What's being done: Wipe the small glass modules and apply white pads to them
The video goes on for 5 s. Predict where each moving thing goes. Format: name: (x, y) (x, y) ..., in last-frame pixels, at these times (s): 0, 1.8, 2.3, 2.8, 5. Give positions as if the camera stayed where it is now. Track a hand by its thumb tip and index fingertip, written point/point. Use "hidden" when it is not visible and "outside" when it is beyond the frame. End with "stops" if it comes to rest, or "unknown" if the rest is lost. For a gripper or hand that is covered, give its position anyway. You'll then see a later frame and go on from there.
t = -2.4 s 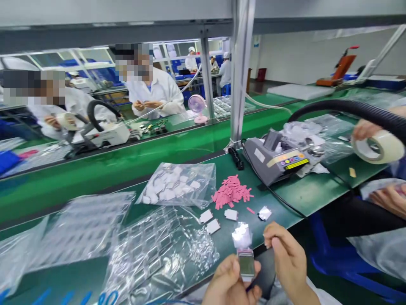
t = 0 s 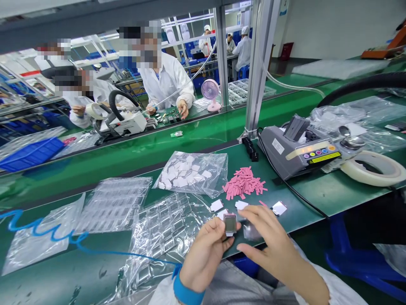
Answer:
small framed glass module: (230, 225) (234, 236) (233, 234) stops
right hand: (239, 241)/(238, 217) (234, 243)/(232, 228) (178, 232)/(178, 235) (166, 255)/(166, 262) outside

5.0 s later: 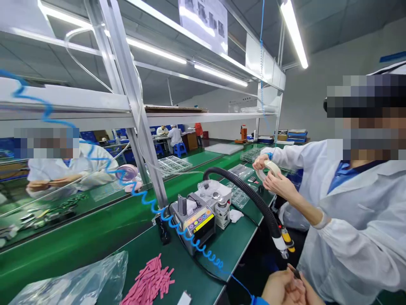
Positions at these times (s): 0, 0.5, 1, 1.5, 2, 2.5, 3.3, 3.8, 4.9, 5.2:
dark glass panel: (294, 271) (295, 275) outside outside outside outside outside hidden outside outside
left hand: (292, 264)/(292, 274) (290, 279)/(284, 287) unknown
right hand: (293, 269)/(289, 268) (297, 271)/(290, 267) outside outside outside outside outside outside outside outside

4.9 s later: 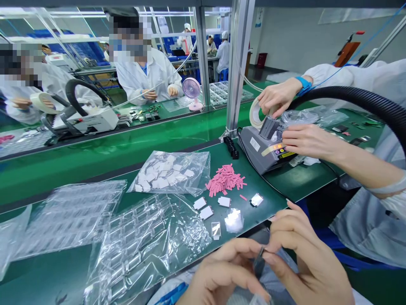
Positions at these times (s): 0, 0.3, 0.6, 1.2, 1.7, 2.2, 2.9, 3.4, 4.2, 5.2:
dark glass panel: (259, 258) (261, 260) (258, 254) (256, 251) (249, 248) (254, 247) (252, 246) (215, 233) (252, 268) (228, 260)
clear plastic frame: (257, 301) (261, 301) (257, 297) (254, 290) (244, 287) (254, 286) (249, 278) (201, 259) (233, 272) (228, 260)
left hand: outside/(271, 303) outside/(273, 297) outside/(273, 288) outside/(267, 281) outside/(256, 274) outside/(261, 275) (251, 304)/(259, 266) (189, 252)/(213, 246) (228, 274)/(243, 252) (216, 258)/(234, 242)
right hand: (265, 247)/(271, 259) (268, 245)/(273, 258) (264, 241)/(268, 254) (263, 239)/(263, 251) (260, 237)/(261, 247) (261, 236)/(261, 247) (258, 234)/(258, 245) (240, 220)/(243, 230) (256, 279)/(255, 249) (244, 198)/(247, 200)

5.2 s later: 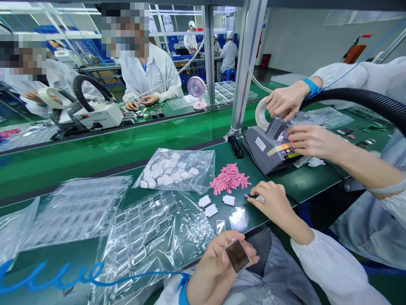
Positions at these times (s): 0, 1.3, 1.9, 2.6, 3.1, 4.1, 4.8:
dark glass panel: (238, 255) (228, 264) (187, 249) (258, 281) (268, 277) (240, 254) (257, 267)
clear plastic frame: (237, 255) (228, 264) (187, 249) (259, 280) (269, 277) (240, 253) (257, 266)
pink rubber strip: (247, 197) (226, 252) (186, 239) (254, 262) (261, 259) (236, 241) (256, 251)
white pad: hidden hidden hidden (273, 267) (276, 260) (254, 241) (278, 231)
left hand: (227, 252)/(243, 237) (218, 258)/(238, 253) (174, 245)/(192, 235) (247, 270)/(268, 265) (261, 269)/(271, 260) (228, 244)/(247, 240) (243, 249)/(271, 261)
right hand: (250, 197)/(252, 199) (227, 232)/(229, 233) (195, 171)/(197, 173) (262, 255)/(263, 269) (280, 250)/(271, 250) (263, 242)/(244, 238) (291, 240)/(273, 215)

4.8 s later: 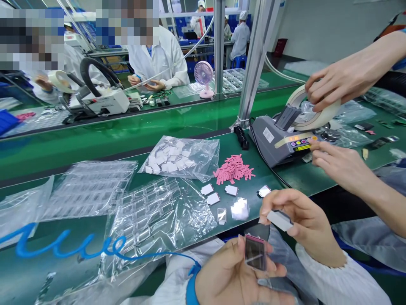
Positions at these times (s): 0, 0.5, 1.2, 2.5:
clear plastic frame: (255, 252) (250, 251) (245, 256) (259, 263)
white pad: (280, 220) (258, 253) (251, 254) (259, 263)
left hand: (242, 236)/(269, 249) (244, 227)/(267, 254) (244, 240)/(264, 254) (254, 239)/(265, 227)
right hand: (293, 230)/(276, 205) (266, 256)/(255, 262) (256, 270)/(250, 275) (271, 281)/(250, 250)

